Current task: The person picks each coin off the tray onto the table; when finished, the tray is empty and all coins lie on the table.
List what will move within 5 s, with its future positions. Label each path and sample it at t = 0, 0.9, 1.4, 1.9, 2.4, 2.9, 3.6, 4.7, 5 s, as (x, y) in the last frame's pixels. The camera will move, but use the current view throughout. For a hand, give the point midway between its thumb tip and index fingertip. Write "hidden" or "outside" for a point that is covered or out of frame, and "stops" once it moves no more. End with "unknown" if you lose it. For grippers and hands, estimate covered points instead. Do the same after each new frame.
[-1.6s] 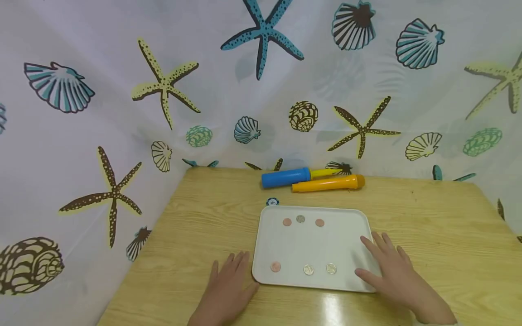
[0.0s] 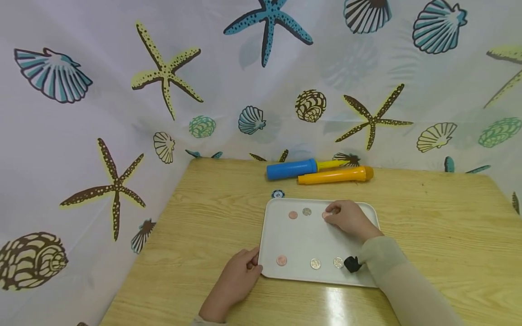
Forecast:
copper coin: (325, 216) (334, 213) (363, 208) (382, 215) (385, 216) stops
right hand: (305, 209) (313, 205) (339, 200) (358, 204) (360, 208) (359, 208) (320, 207) (288, 205) (287, 207)

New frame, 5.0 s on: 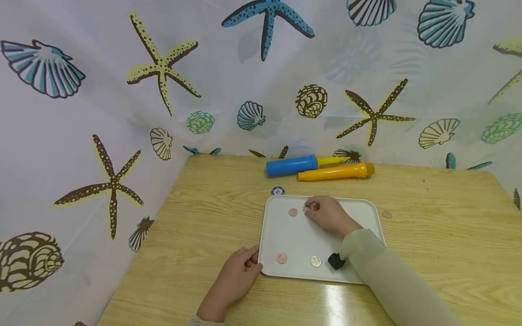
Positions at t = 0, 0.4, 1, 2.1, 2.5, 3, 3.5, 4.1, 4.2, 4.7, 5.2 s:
silver coin: (307, 209) (310, 209) (311, 212) (351, 206) (377, 203) (402, 208) (405, 211) stops
right hand: (287, 204) (289, 205) (293, 205) (330, 200) (350, 197) (374, 199) (378, 203) (379, 204) (379, 204) (345, 203) (312, 206)

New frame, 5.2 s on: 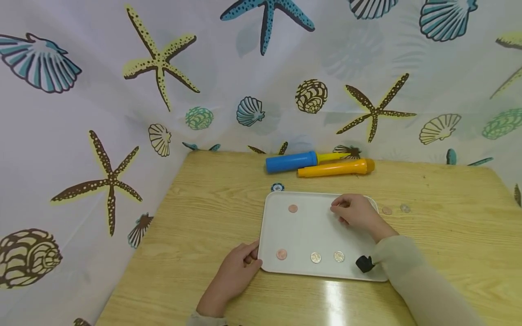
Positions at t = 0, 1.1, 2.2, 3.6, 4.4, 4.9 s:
copper coin: (293, 208) (292, 209) (295, 209) (340, 205) (392, 203) (419, 207)
right hand: (311, 203) (276, 202) (276, 204) (318, 197) (365, 194) (389, 197)

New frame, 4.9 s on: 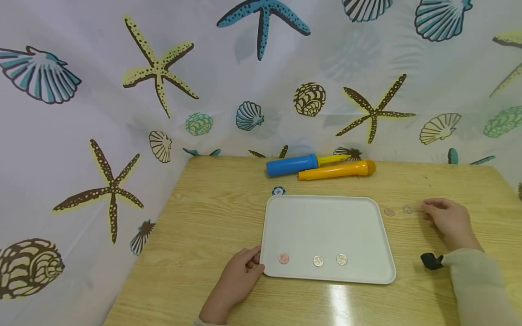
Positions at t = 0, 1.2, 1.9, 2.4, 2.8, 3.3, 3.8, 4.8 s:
silver coin: (342, 259) (342, 259) (342, 259) (342, 259) (341, 259) (340, 258) (343, 258) (383, 230)
right hand: (390, 198) (395, 200) (348, 214) (325, 239) (320, 249) (323, 249) (327, 251) (357, 221)

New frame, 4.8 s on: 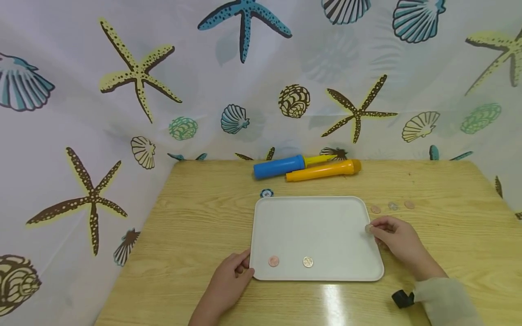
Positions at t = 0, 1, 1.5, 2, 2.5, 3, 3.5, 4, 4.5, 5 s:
silver coin: (369, 228) (379, 230) stops
silver coin: (308, 262) (308, 262) (308, 262) (308, 262) (308, 262) (307, 262) (308, 263) (315, 261) (344, 252) (379, 234)
right hand: (344, 219) (353, 222) (345, 219) (314, 236) (292, 252) (286, 255) (289, 254) (294, 250) (322, 241) (353, 225)

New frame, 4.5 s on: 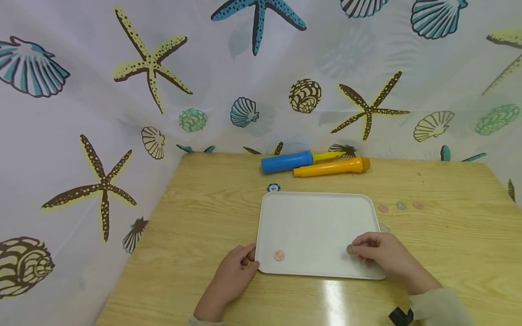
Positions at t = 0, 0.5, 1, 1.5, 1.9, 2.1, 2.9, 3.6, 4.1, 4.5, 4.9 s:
silver coin: (351, 249) (386, 233) (402, 231) stops
copper coin: (279, 255) (279, 255) (279, 255) (279, 255) (279, 255) (279, 255) (279, 255) (278, 255) (279, 256) (284, 256) (311, 241)
right hand: (328, 238) (359, 223) (373, 221) (376, 219) (373, 217) (363, 216) (288, 240) (260, 244) (264, 247) (266, 244) (292, 233)

